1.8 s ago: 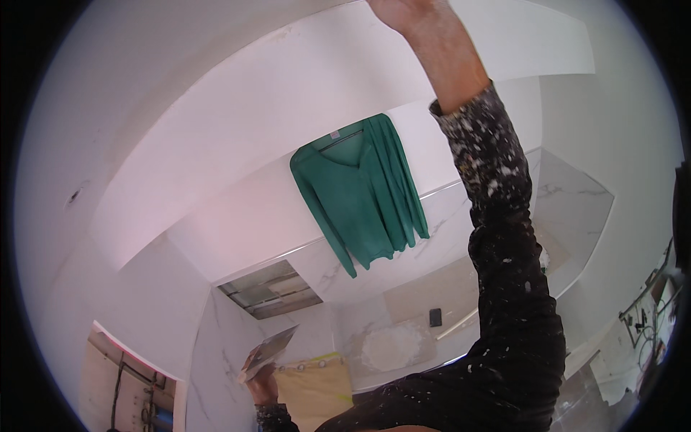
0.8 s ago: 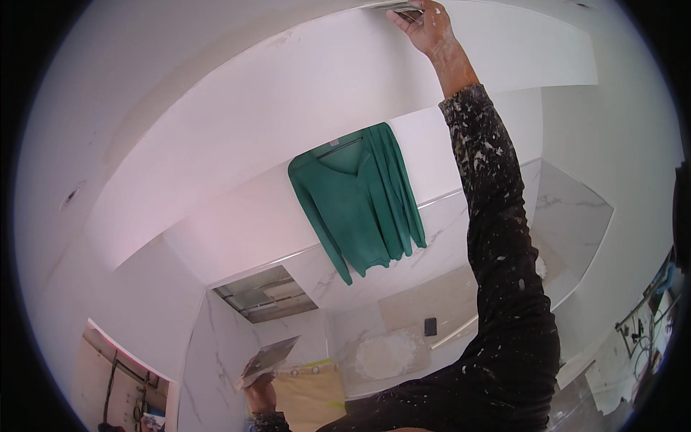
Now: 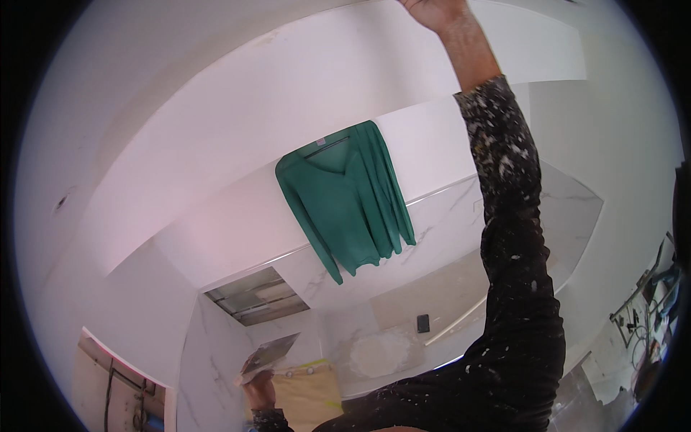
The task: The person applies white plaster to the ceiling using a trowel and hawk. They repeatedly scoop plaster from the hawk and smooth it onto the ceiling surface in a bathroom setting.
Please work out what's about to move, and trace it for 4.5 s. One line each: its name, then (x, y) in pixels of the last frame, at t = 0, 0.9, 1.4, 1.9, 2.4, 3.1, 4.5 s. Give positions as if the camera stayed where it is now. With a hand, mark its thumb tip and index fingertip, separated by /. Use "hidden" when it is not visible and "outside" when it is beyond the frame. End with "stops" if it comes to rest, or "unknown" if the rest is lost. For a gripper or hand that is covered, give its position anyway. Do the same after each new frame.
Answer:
plaster-smeared putty knife: hidden (425, 5) (424, 64) (417, 149) (310, 348) (337, 343) (160, 252)
wide rectangular metal trowel: (269, 356) (275, 358) (281, 354) (296, 353) (298, 373) (286, 397) outside
left hand: (270, 374)/(260, 356) (274, 378)/(266, 363) (277, 373)/(273, 360) (283, 366)/(284, 351) (288, 377)/(295, 362) (279, 414)/(281, 405) outside
right hand: outside outside outside (434, 186)/(418, 176) (336, 345)/(309, 350) (352, 349)/(348, 348) (161, 268)/(163, 243)

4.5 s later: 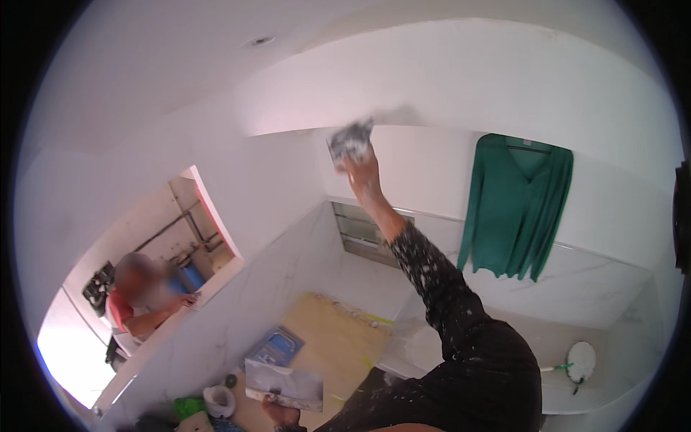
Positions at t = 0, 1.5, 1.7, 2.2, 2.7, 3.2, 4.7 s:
plaster-smeared putty knife: (351, 141) (336, 42) (322, 42) (303, 63) (366, 39) (359, 30) (344, 26)
wide rectangular metal trowel: (284, 386) (270, 428) (270, 429) (267, 425) (264, 416) (269, 420) (263, 416)
left hand: (272, 398)/(275, 378) outside/(267, 426) outside/(268, 427) outside/(265, 422) (258, 428)/(260, 414) stops
right hand: (344, 156)/(357, 135) (318, 45)/(354, 35) (302, 47)/(344, 34) (286, 72)/(322, 50) (344, 41)/(368, 30) (334, 32)/(368, 26) (315, 33)/(363, 17)

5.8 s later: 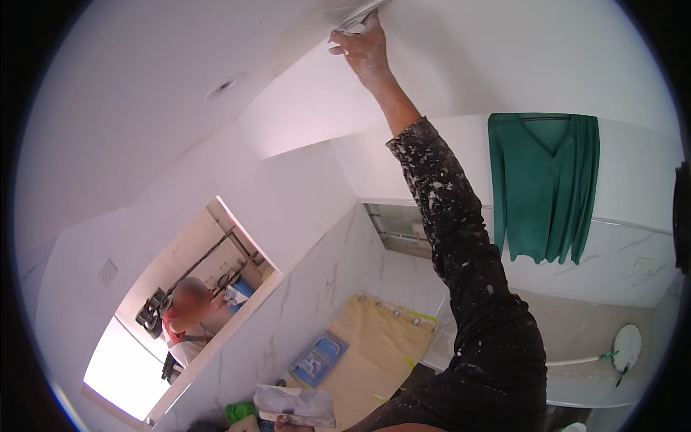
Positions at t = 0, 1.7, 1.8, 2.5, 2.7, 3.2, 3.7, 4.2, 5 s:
plaster-smeared putty knife: (357, 21) (237, 131) (236, 153) (347, 231) (409, 67) (411, 7) (322, 113) (390, 323) (412, 300)
wide rectangular metal trowel: hidden (294, 372) (293, 367) (305, 323) (302, 325) (297, 338) (305, 335) (358, 347) (334, 344)
right hand: (331, 34)/(354, 9) (246, 160)/(244, 114) (251, 188)/(239, 145) (370, 226)/(344, 224) (404, 93)/(407, 72) (398, 11)/(410, 1) (385, 194)/(350, 179) (408, 334)/(391, 316) (422, 314)/(418, 307)

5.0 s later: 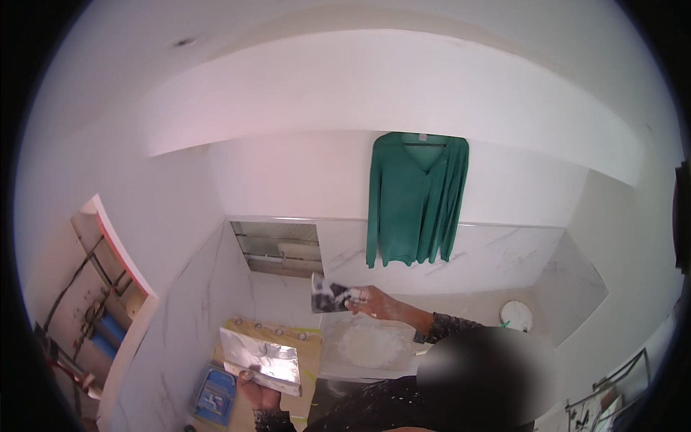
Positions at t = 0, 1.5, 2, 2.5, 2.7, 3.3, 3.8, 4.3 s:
plaster-smeared putty knife: (333, 295) (456, 87) (474, 51) (471, 44) (470, 41) (421, 25) (473, 49) (407, 4)
wide rectangular metal trowel: (261, 361) (238, 329) (220, 348) (222, 350) (222, 355) (223, 355) (205, 358) (214, 342)
left hand: (249, 375)/(251, 348) (249, 330)/(248, 307) (230, 370)/(218, 349) (233, 369)/(221, 347) (233, 374)/(221, 355) (232, 375)/(222, 358) (212, 381)/(198, 368) (219, 365)/(209, 355)
right hand: (346, 306)/(339, 301) (455, 104)/(446, 96) (471, 48)/(465, 46) (467, 40)/(463, 35) (465, 34)/(466, 29) (401, 44)/(447, 34) (472, 46)/(480, 39) (368, 8)/(427, 2)

